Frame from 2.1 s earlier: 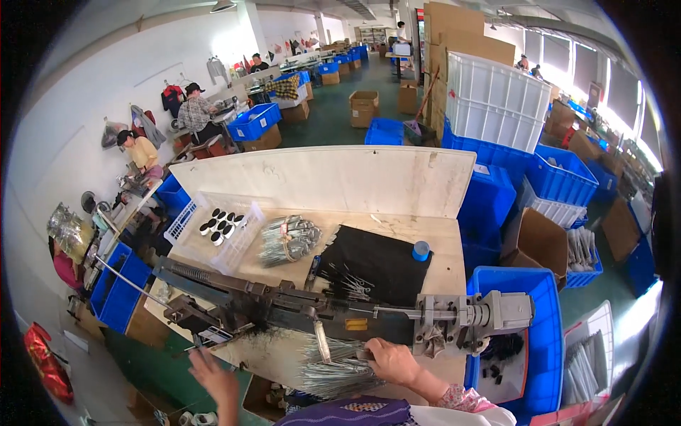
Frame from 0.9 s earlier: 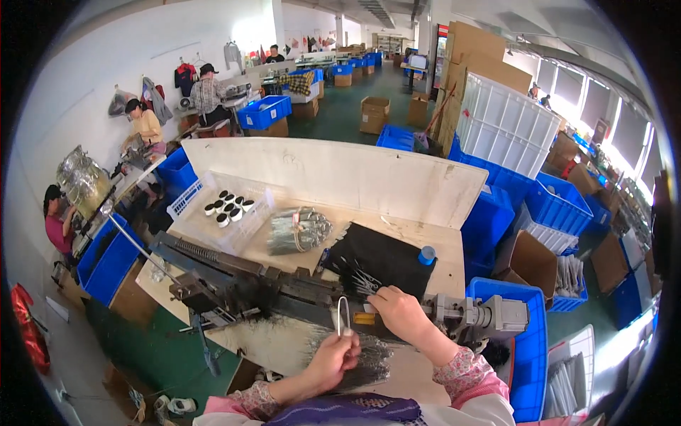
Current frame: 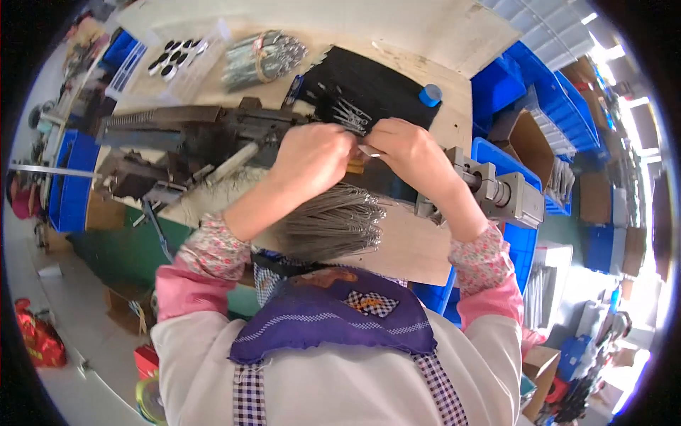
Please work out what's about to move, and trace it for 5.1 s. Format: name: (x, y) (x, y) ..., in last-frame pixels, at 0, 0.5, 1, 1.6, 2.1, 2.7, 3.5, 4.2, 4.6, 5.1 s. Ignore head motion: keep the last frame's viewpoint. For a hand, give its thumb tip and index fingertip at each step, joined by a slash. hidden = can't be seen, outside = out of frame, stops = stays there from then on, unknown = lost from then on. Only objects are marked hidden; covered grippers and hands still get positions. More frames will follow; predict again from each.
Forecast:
small yellow bristle tray: (355, 167) (355, 167) (355, 167) (393, 212) (407, 126) (334, 137) (329, 133) (338, 135) stops
small flat metal blade: (370, 151) (332, 134) (369, 163) (411, 200) hidden hidden (346, 133) (346, 129) (339, 125) (342, 114)
silver clamp lever: (233, 163) (233, 163) (290, 187) (297, 188) stops
left hand: (350, 152)/(344, 152) (258, 169)/(281, 181) (284, 186)/(286, 193) (211, 183)/(225, 184) (357, 140)/(362, 155) (345, 140)/(356, 154) (290, 130)/(350, 131) (297, 133)/(341, 129) (294, 133)/(338, 128) (283, 134)/(332, 134)
right hand: (378, 154)/(376, 147) (324, 139)/(326, 132) (339, 159)/(331, 147) (394, 195)/(405, 192) (420, 116)/(417, 112) (349, 133)/(342, 127) (379, 136)/(359, 116) (362, 131)/(357, 124) (353, 129)/(346, 123) (359, 125)/(362, 115)

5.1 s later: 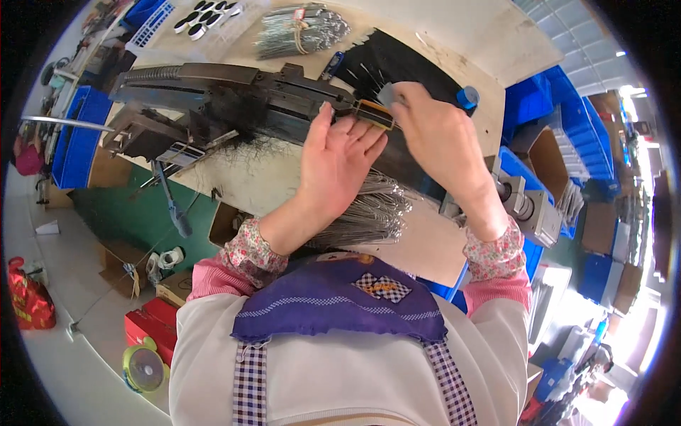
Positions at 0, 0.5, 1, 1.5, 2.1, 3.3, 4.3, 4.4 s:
small yellow bristle tray: (375, 115) (374, 124) (384, 151) stops
small flat metal blade: (388, 96) (391, 149) (391, 190) (516, 205) hidden hidden (365, 123) (385, 176)
U-shaped metal wire: hidden hidden hidden (459, 200) hidden hidden hidden (387, 122)
left hand: (321, 104)/(373, 114) (353, 112)/(378, 119) (272, 191)/(255, 148) (185, 214)/(151, 207) (327, 177)/(335, 189) (370, 136)/(366, 139) (332, 165)/(325, 169) (268, 155)/(276, 170)
right hand: (405, 110)/(408, 100) (407, 150)/(405, 134) (400, 195)/(396, 181) (492, 189)/(488, 186) (412, 154)/(412, 146) (391, 143)/(397, 136) (370, 131)/(370, 122) (375, 159)/(381, 148)

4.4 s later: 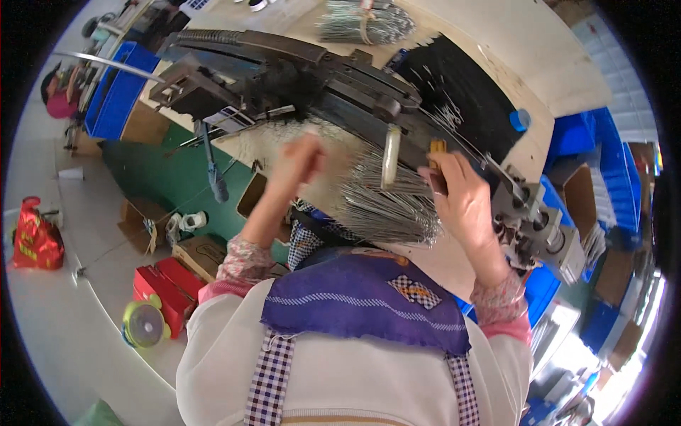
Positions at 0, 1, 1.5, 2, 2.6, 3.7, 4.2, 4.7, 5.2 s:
small yellow bristle tray: (437, 152) (505, 144) (447, 125) (433, 121) (439, 123) (444, 141) (435, 160) stops
small flat metal blade: (437, 183) (467, 135) (480, 113) (454, 115) (451, 120) (444, 191) (430, 217) (562, 248) (504, 169)
U-shaped metal wire: (449, 131) (455, 136) (457, 132) (459, 134) stops
U-shaped metal wire: hidden hidden hidden hidden hidden hidden hidden (526, 228) (390, 152)
left hand: (323, 138)/(327, 155) (448, 131)/(450, 150) (443, 126)/(450, 148) (402, 98)/(456, 123) (397, 99)/(452, 120) (428, 128)/(445, 135) (245, 164)/(217, 137) (277, 176)/(244, 137) (383, 184)/(381, 189)
right hand: (430, 165)/(439, 155) (518, 154)/(515, 139) (462, 122)/(454, 118) (477, 140)/(467, 111) (464, 129)/(459, 120) (458, 202)/(458, 186) (439, 223)/(437, 212) (547, 233)/(542, 229) (503, 169)/(505, 160)

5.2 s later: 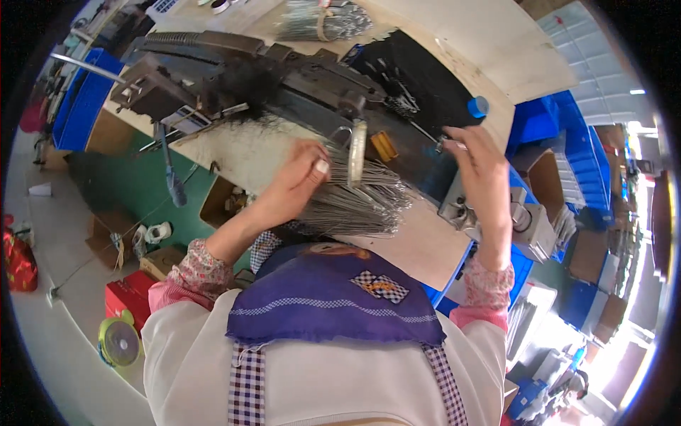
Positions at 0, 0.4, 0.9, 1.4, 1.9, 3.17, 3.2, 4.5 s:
small yellow bristle tray: (384, 146) (384, 146) (384, 146) (384, 146) (384, 146) (461, 153) (464, 154) (402, 118)
small flat metal blade: (455, 145) (410, 136) (428, 76) (391, 106) (377, 99) (487, 149) (492, 151) (414, 97)
silver clamp lever: (356, 153) (349, 116) (276, 110) (282, 108) (291, 105) (337, 141) stops
U-shaped metal wire: (338, 138) (330, 86) (422, 157) hidden hidden (398, 120) (400, 120) (411, 125)
left hand: (333, 169)/(332, 176) (329, 110)/(344, 128) (400, 164)/(397, 163) (343, 109)/(353, 100) (288, 69)/(326, 89) (429, 149)/(427, 168) (427, 146)/(426, 164) (380, 112)/(386, 129)
right hand: (454, 145)/(455, 135) (429, 141)/(419, 123) (433, 94)/(438, 92) (382, 107)/(385, 95) (372, 101)/(378, 98) (466, 148)/(469, 145) (470, 147)/(473, 143) (405, 110)/(401, 112)

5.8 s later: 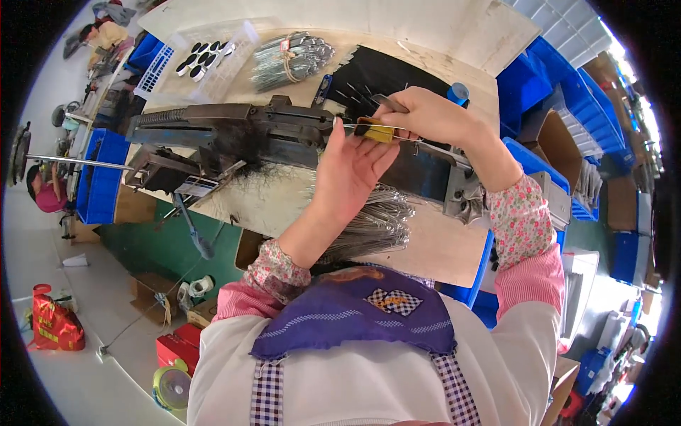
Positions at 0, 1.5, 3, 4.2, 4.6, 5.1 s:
small yellow bristle tray: (377, 131) (382, 131) (363, 129) stops
small flat metal blade: (387, 103) (406, 156) (375, 123) (360, 118) (366, 121) (372, 117)
left hand: (335, 118)/(382, 124) (356, 121)/(375, 127) (318, 129)/(365, 125) (309, 127)/(356, 123) (315, 126)/(361, 123) (319, 129)/(348, 133)
right hand: (384, 122)/(383, 126) (420, 156)/(410, 137) (391, 129)/(387, 121) (378, 125)/(374, 114) (383, 127)/(382, 117) (385, 128)/(382, 105)

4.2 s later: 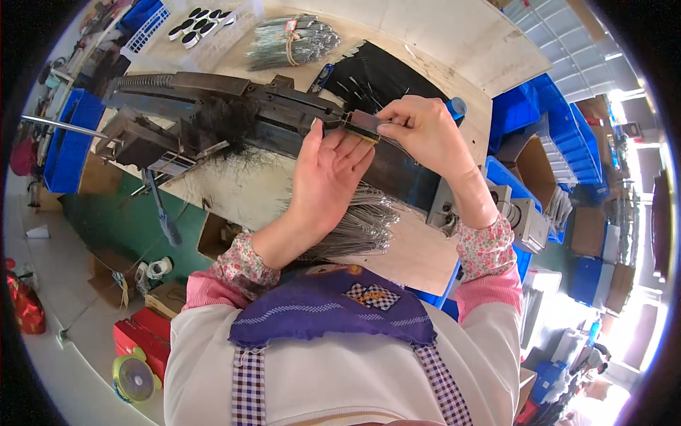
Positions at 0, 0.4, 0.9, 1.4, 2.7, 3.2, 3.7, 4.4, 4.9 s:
small yellow bristle tray: (362, 128) (364, 131) (363, 128) (362, 131) (383, 170) stops
small flat metal blade: (367, 119) (372, 123) (385, 122) hidden (488, 237) (396, 149) (392, 97) (380, 129) (350, 131)
silver clamp lever: hidden hidden hidden hidden (333, 187) (333, 187) (333, 187) (333, 187) (324, 173)
U-shaped metal wire: hidden hidden hidden hidden (424, 230) (352, 162) (349, 220) hidden hidden
left hand: (314, 119)/(362, 123) (320, 119)/(367, 124) (323, 123)/(354, 133) (331, 122)/(353, 136) (315, 230)/(306, 189) (360, 182)/(368, 198) (314, 205)/(326, 213) (315, 143)/(329, 140) (333, 171)/(338, 169)
right hand: (385, 130)/(382, 117) (388, 133)/(389, 122) (396, 136)/(398, 111) (388, 151)/(387, 133) (465, 225)/(464, 220) (412, 156)/(401, 140) (405, 118)/(407, 113) (366, 129)/(369, 119) (352, 134)/(356, 126)

